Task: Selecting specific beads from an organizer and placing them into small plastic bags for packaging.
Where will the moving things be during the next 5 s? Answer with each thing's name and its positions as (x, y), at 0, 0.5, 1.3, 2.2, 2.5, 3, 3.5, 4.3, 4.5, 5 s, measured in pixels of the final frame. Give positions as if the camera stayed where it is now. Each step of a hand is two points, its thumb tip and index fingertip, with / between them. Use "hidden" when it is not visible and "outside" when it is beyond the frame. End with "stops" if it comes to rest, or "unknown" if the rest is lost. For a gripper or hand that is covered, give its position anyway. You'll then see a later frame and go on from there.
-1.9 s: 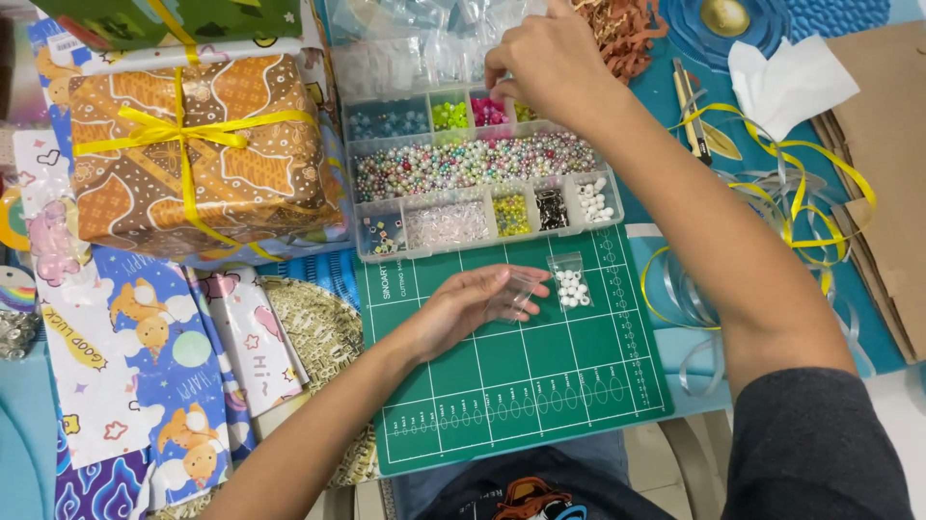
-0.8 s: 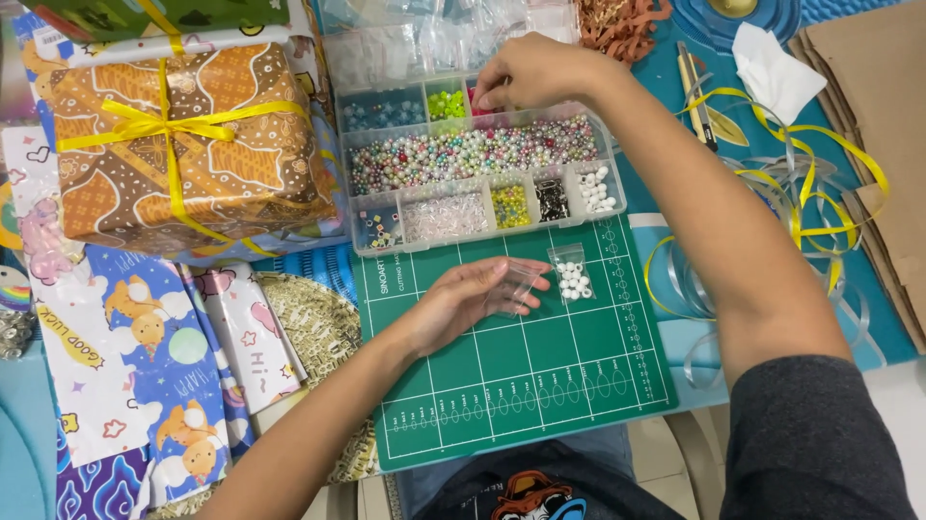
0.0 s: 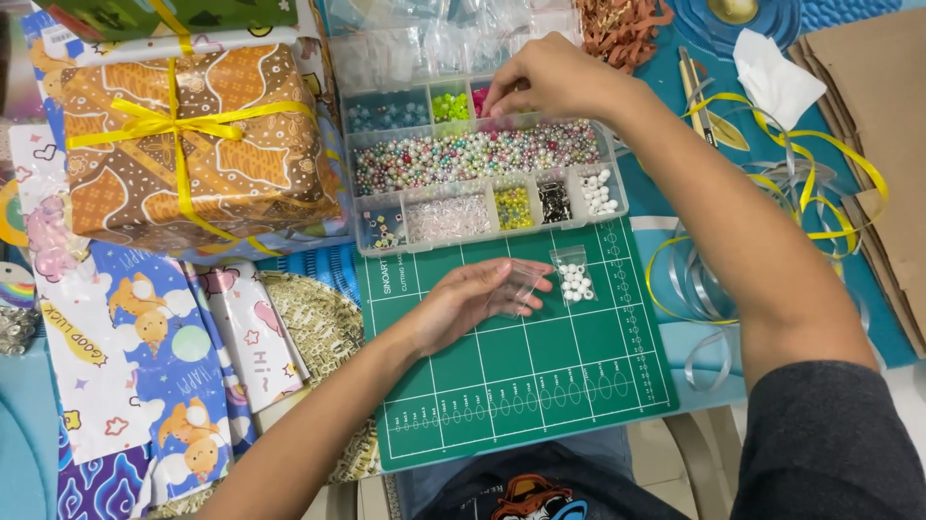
pinch of pink beads: hidden hidden (531, 266) hidden hidden (515, 308) stops
right hand: (496, 112)/(491, 113) (494, 90)/(494, 90) (532, 264)/(528, 256) (542, 256)/(536, 219) (541, 260)/(535, 218) (521, 140)/(511, 128) (493, 95)/(490, 108) (495, 100)/(484, 98) (488, 104)/(489, 101) (504, 100)/(497, 96)

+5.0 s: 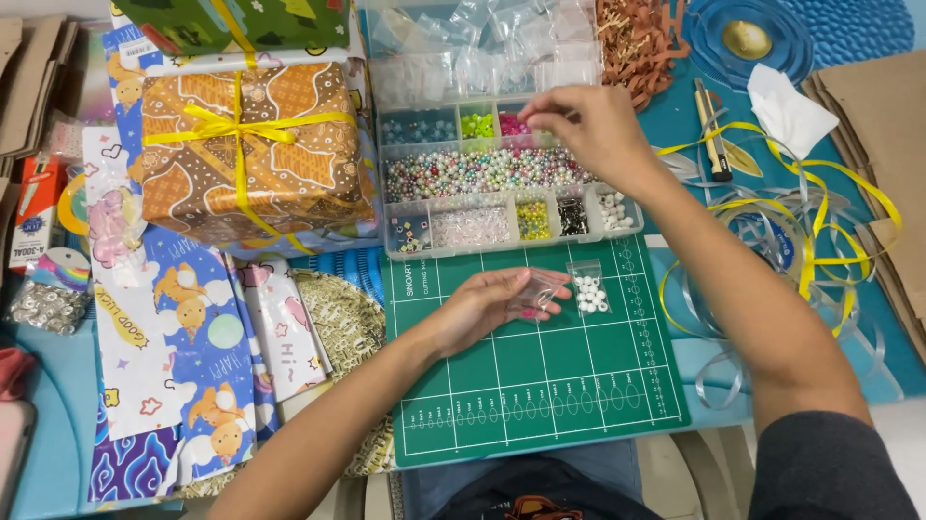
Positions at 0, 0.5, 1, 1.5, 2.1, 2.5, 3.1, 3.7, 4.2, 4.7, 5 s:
small clear plastic zip bag: (537, 295) (537, 293) (535, 294) (536, 289) (534, 287) (533, 290) (532, 289) (528, 286) (512, 273) (513, 272) (518, 279)
left hand: (530, 275)/(566, 281) (526, 269)/(562, 274) (527, 272)/(561, 280) (528, 269)/(559, 271) (524, 267)/(556, 272) (523, 266)/(556, 273) (523, 266)/(555, 269) (519, 264)/(550, 268) (499, 247)/(535, 245) (501, 250)/(534, 246) (513, 258)/(543, 256)
right hand: (529, 121)/(522, 116) (558, 261)/(550, 255) (556, 270)/(542, 265) (563, 249)/(556, 243) (551, 263)/(535, 254) (552, 261)/(534, 253) (551, 264)/(537, 261) (548, 260)/(534, 255) (489, 390)/(460, 385) (510, 356)/(502, 356) (547, 277)/(536, 265)

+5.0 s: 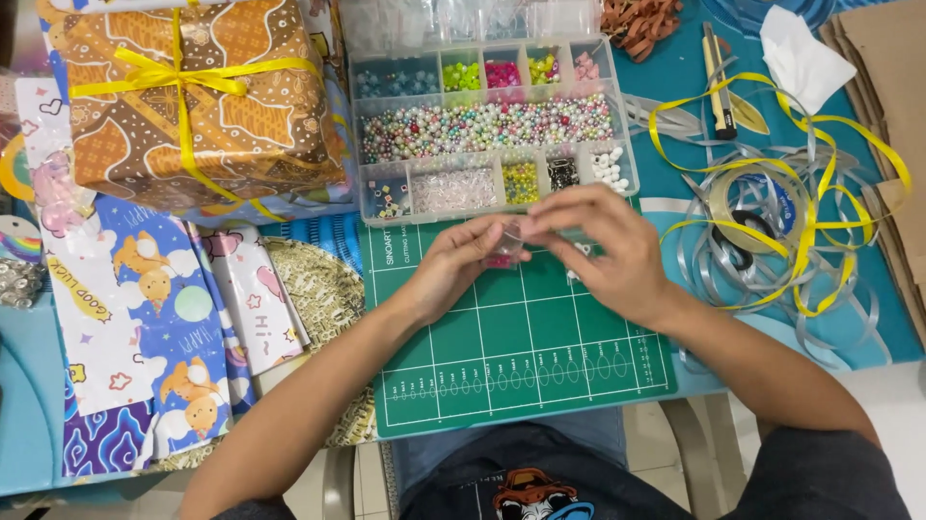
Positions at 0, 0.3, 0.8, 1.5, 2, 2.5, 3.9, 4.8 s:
small clear plastic zip bag: (503, 246) (508, 247) (507, 248) (508, 246) (508, 246) (527, 238) stops
left hand: (498, 222)/(530, 221) (502, 225)/(534, 226) (501, 229)/(539, 229) (502, 227)/(540, 228) (500, 224)/(539, 227) (521, 215)/(555, 226) (516, 209)/(552, 216) (517, 209)/(553, 214)
right hand: (533, 244)/(521, 231) (533, 221)/(530, 200) (509, 54)/(505, 57) (488, 89)/(494, 75) (496, 61)/(495, 74) (488, 52)/(492, 57) (551, 200)/(544, 191) (557, 205)/(539, 190)

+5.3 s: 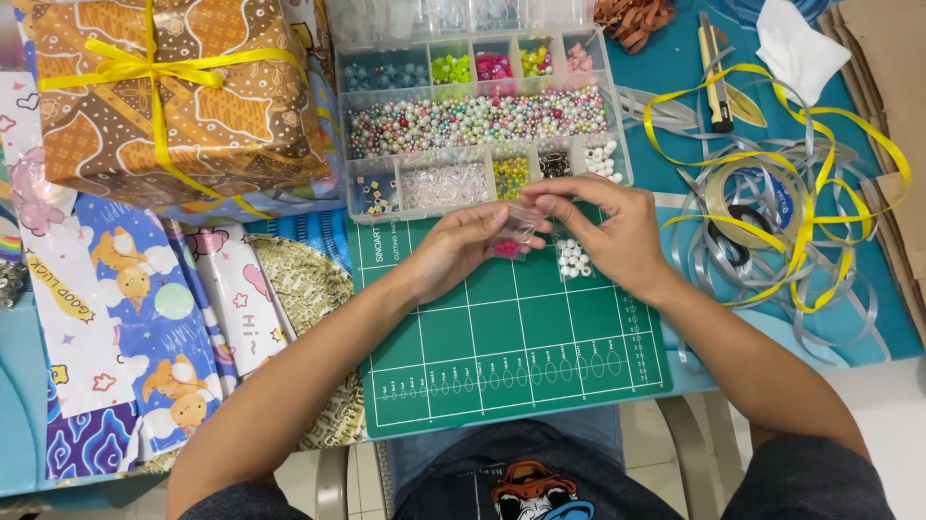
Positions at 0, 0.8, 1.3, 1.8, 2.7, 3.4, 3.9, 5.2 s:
right hand: (536, 197)/(524, 189) (541, 196)/(526, 162) (536, 204)/(519, 166) (540, 208)/(518, 165) (508, 83)/(503, 71) (474, 86)/(475, 69) (478, 62)/(481, 60) (499, 52)/(502, 54)

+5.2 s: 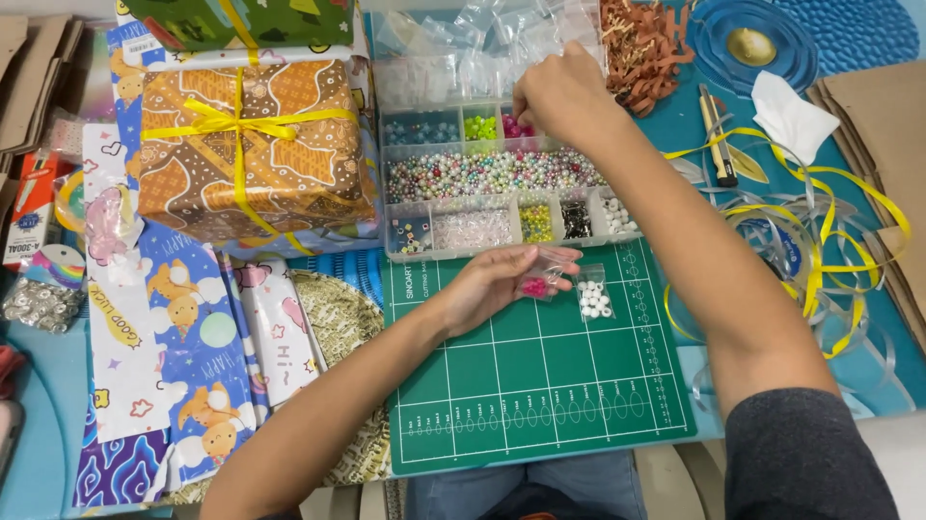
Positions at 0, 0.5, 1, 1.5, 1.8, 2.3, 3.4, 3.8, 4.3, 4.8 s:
right hand: (523, 117)/(526, 119) (512, 118)/(509, 130) (517, 132)/(514, 138) (512, 132)/(512, 144) (511, 126)/(510, 137) (513, 133)/(512, 140) (557, 251)/(553, 246) (563, 252)/(558, 247) (564, 249)/(552, 242) (566, 243)/(544, 232)

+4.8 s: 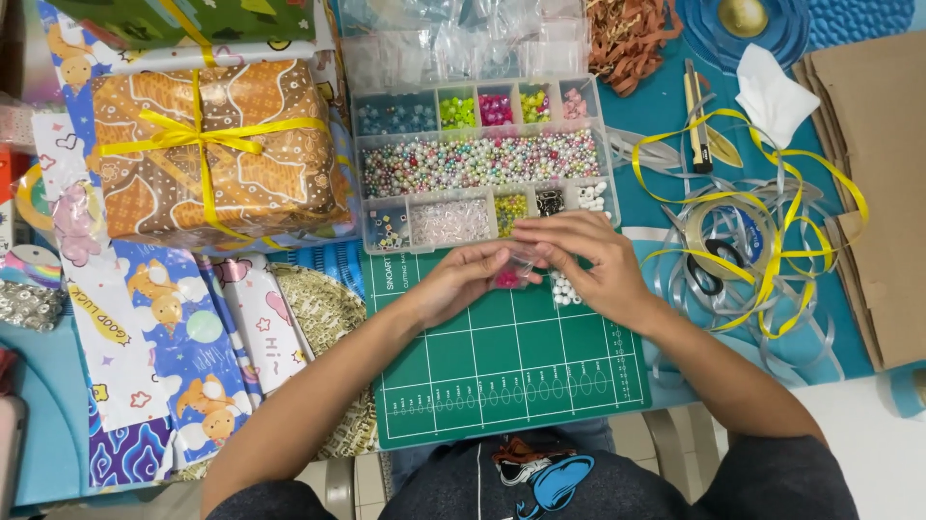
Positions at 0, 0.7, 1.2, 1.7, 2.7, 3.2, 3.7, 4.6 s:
right hand: (536, 243)/(516, 233) (486, 108)/(536, 140) (493, 106)/(499, 116) (496, 113)/(525, 135) (497, 116)/(501, 127) (498, 121)/(502, 127) (504, 118)/(499, 124) (517, 127)/(503, 127)

